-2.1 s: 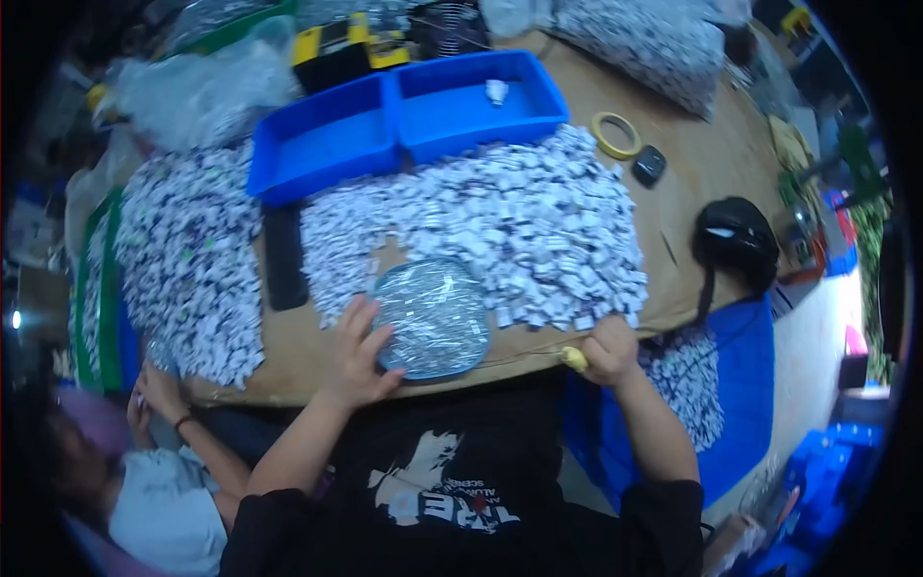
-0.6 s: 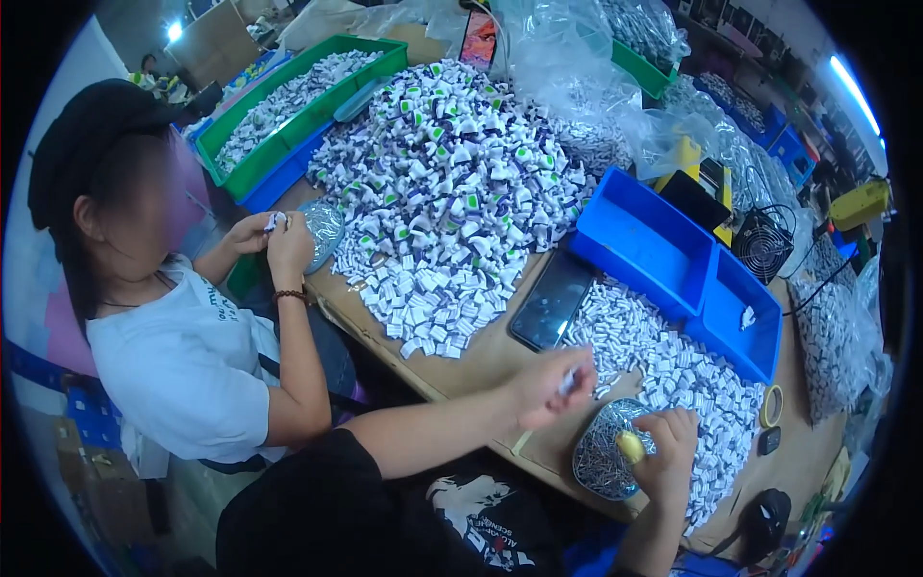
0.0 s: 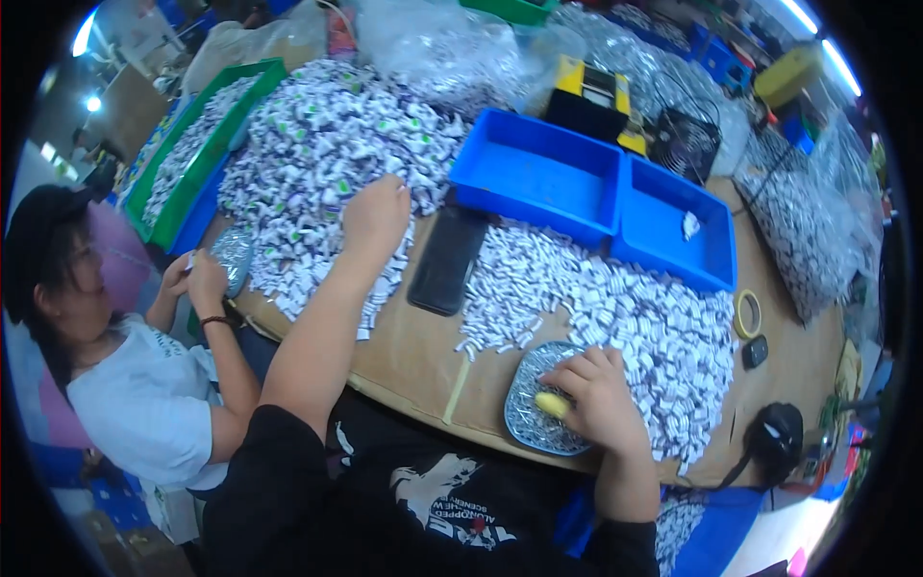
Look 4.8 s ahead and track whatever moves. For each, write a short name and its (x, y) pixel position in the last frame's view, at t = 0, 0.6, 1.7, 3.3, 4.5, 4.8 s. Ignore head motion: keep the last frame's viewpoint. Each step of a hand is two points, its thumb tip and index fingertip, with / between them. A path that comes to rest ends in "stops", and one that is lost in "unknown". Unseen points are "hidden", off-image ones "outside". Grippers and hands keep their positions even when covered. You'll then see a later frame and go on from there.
white and purple toy hand piece with green patch: (401, 188) (578, 306) (560, 281) (566, 309) stops
left hand: (404, 187)/(395, 192) (561, 309)/(562, 306) (553, 295)/(549, 290) (557, 326)/(553, 314) stops
right hand: (561, 399)/(552, 382) (562, 402)/(564, 393) (590, 369)/(592, 355) (560, 385)/(563, 364) (568, 355)/(592, 346) (573, 347)/(594, 332)

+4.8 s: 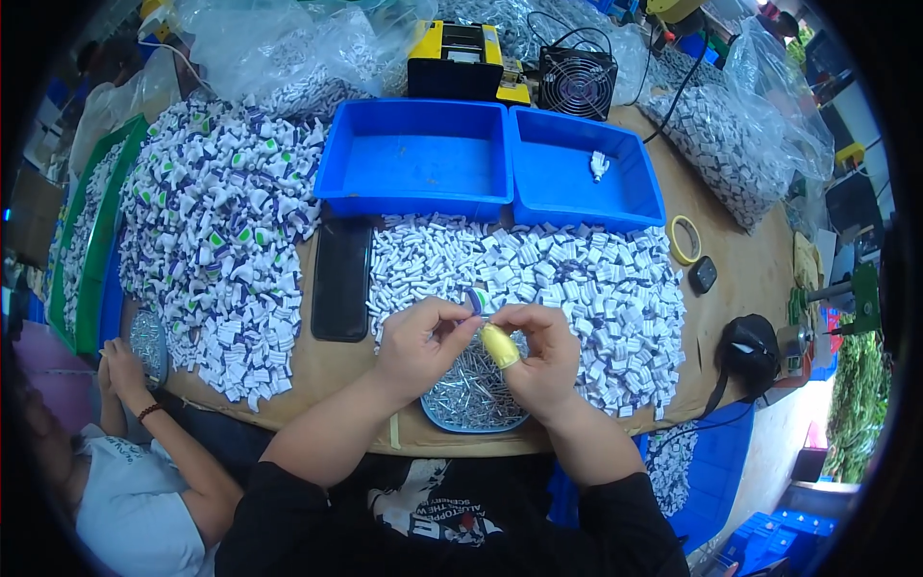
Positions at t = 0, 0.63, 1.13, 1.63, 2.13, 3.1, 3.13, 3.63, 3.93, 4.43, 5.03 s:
white and purple toy hand piece with green patch: (477, 301) (477, 303) (490, 323) (495, 324) (515, 317) (478, 365) (478, 365) (548, 291) (512, 305) (490, 318) (493, 319)
small white plastic thumb piece: hidden hidden hidden hidden (437, 296) (468, 312) (469, 313) (484, 321) (480, 320) (478, 314) hidden
left hand: (475, 324)/(465, 317) (473, 324)/(469, 315) (479, 340)/(477, 329) (481, 341)/(484, 334) (443, 301)/(444, 261) (461, 311)/(485, 286) (462, 311)/(487, 287) (479, 331)/(489, 314) (469, 320)/(478, 314) (474, 325)/(477, 319) (441, 328)/(444, 287)
right hand: (494, 339)/(510, 319) (491, 344)/(488, 336) (485, 354)/(492, 291) (482, 357)/(493, 293) (508, 368)/(504, 287) (465, 392)/(469, 334) (465, 390)/(470, 332) (570, 312)/(538, 263) (514, 331)/(516, 274) (492, 338)/(483, 303) (501, 332)/(500, 297)

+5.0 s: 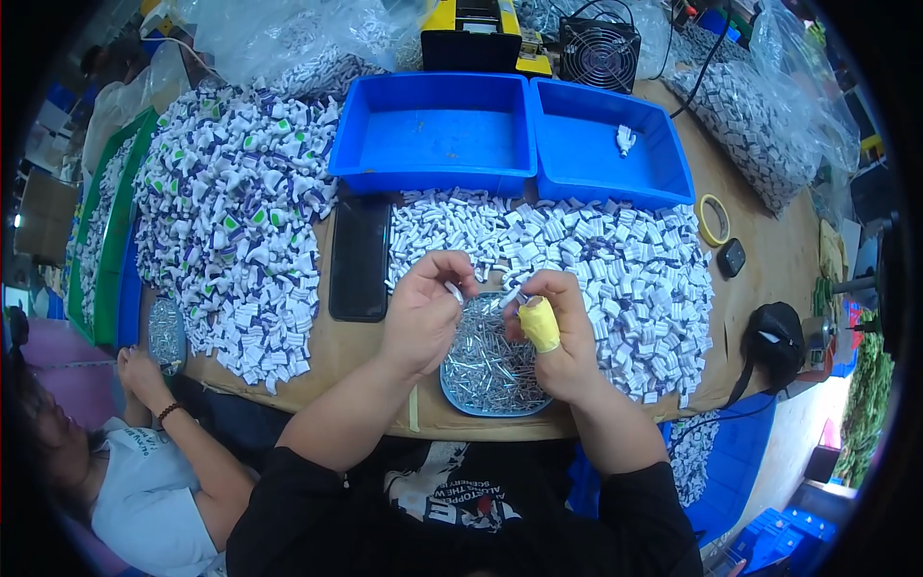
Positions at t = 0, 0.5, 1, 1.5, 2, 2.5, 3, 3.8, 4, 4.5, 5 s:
white and purple toy hand piece with green patch: (516, 299) (506, 308) (506, 296) (533, 300) (522, 324) (513, 354) (516, 347) (509, 334) (487, 276) (438, 129) (438, 129)
white ridged plastic fingers piece: (454, 291) (490, 286) (490, 295) (507, 288) hidden hidden hidden hidden hidden hidden hidden
left hand: (462, 307)/(465, 264) (486, 298)/(475, 265) (482, 305)/(488, 289) (487, 308)/(495, 283) (496, 310)/(502, 329) (489, 333)/(529, 343) (492, 327)/(532, 335) (495, 315)/(484, 340) (466, 270)/(479, 286) (315, 192)/(298, 157) (292, 195)/(290, 181)
right hand: (525, 312)/(524, 275) (521, 315)/(513, 296) (520, 313)/(517, 294) (531, 318)/(525, 283) (504, 360)/(519, 308) (502, 392)/(503, 331) (499, 378)/(504, 323) (491, 355)/(504, 308) (507, 347)/(538, 278) (496, 374)/(493, 344) (497, 370)/(486, 359)

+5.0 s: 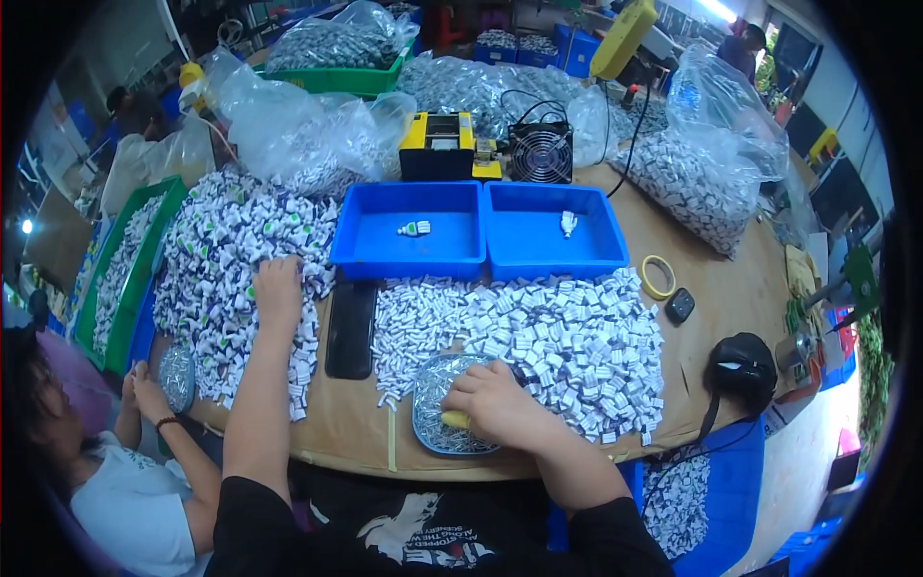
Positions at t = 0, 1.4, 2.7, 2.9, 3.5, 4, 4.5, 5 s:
white and purple toy hand piece with green patch: hidden (460, 335) (457, 342) (462, 348) (385, 490) (486, 312) (515, 311) (536, 309)
small white plastic thumb piece: hidden hidden hidden hidden hidden hidden (425, 345) (460, 352)
left hand: (299, 276)/(298, 265) (455, 356)/(459, 340) (454, 359)/(453, 349) (453, 364)/(452, 354) (429, 329)/(425, 314) (436, 333)/(437, 324) (445, 339)/(443, 331) (458, 361)/(459, 346)
right hand: (461, 418)/(451, 409) (463, 417)/(450, 405) (465, 380)/(468, 369) (465, 386)/(466, 366) (391, 535)/(372, 469) (488, 345)/(475, 291) (528, 333)/(537, 295) (540, 338)/(531, 293)

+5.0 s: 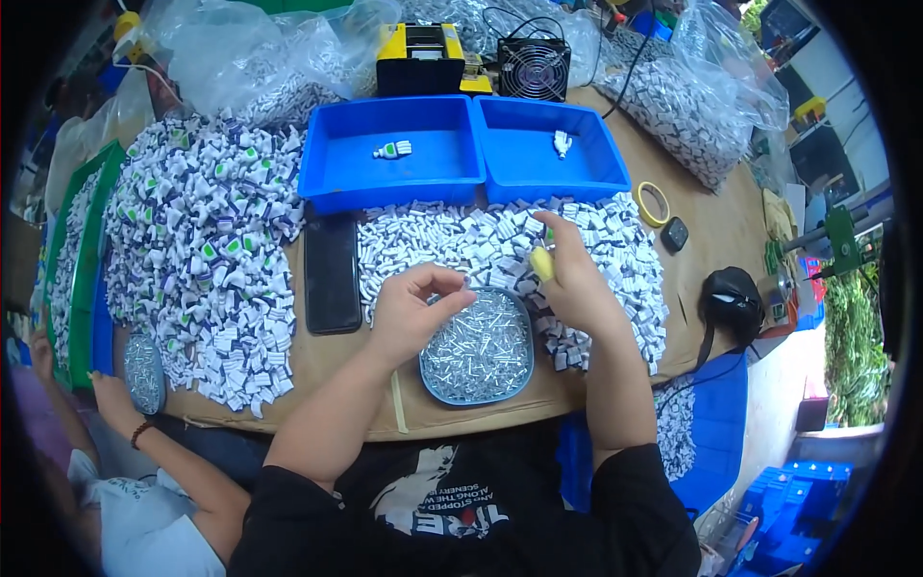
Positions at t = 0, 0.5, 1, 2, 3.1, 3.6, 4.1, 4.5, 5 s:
white and purple toy hand piece with green patch: (548, 235) (508, 233) (466, 280) (481, 280) (487, 273) (485, 286) (485, 295) (485, 301) (485, 307)
small white plastic thumb piece: (467, 287) (477, 280) (452, 275) hidden hidden hidden hidden hidden hidden
left hand: (466, 298)/(466, 280) (475, 296)/(472, 285) (457, 290)/(445, 281) (459, 283)/(460, 272) (473, 283)/(464, 272) (475, 290)/(466, 284) (479, 301)/(468, 297) (480, 315)/(478, 309) (477, 319)/(476, 310)
right hand: (552, 266)/(542, 217) (504, 263)/(507, 212) (474, 311)/(461, 270) (482, 308)/(478, 273) (498, 296)/(496, 258) (500, 297)/(497, 259) (501, 295)/(495, 265) (500, 299)/(484, 273) (501, 311)/(485, 289)

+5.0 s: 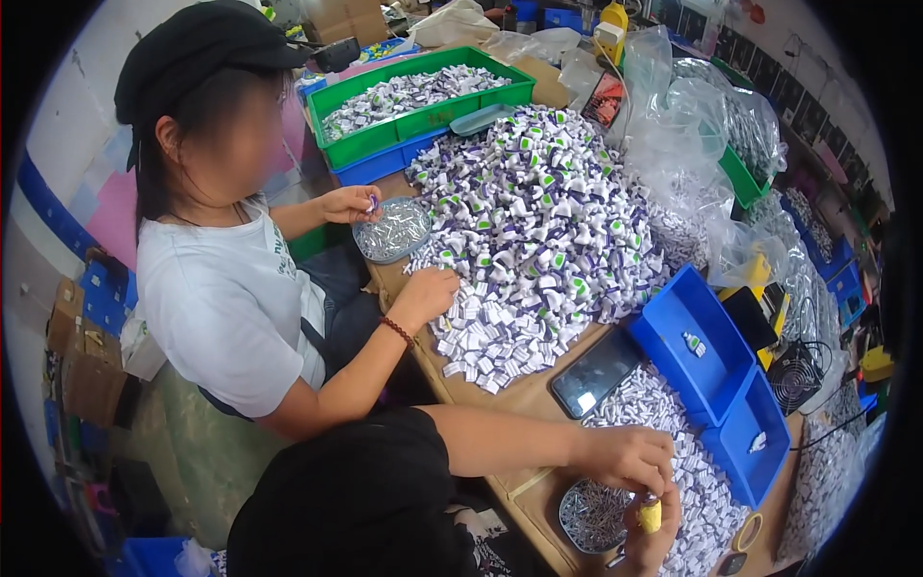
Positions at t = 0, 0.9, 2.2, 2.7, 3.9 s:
white and purple toy hand piece with green patch: (648, 493) (663, 483) (667, 486) (676, 481) (624, 499)
white ridged plastic fingers piece: hidden (664, 472) (663, 471) (672, 451) hidden
left hand: (643, 496)/(653, 492) (655, 481)/(674, 472) (657, 482)/(652, 483) (674, 454)/(665, 473) (648, 490)/(636, 497)
right hand: (646, 504)/(652, 483) (663, 497)/(674, 482) (652, 500)/(664, 486) (667, 504)/(687, 486) (624, 498)/(651, 489)

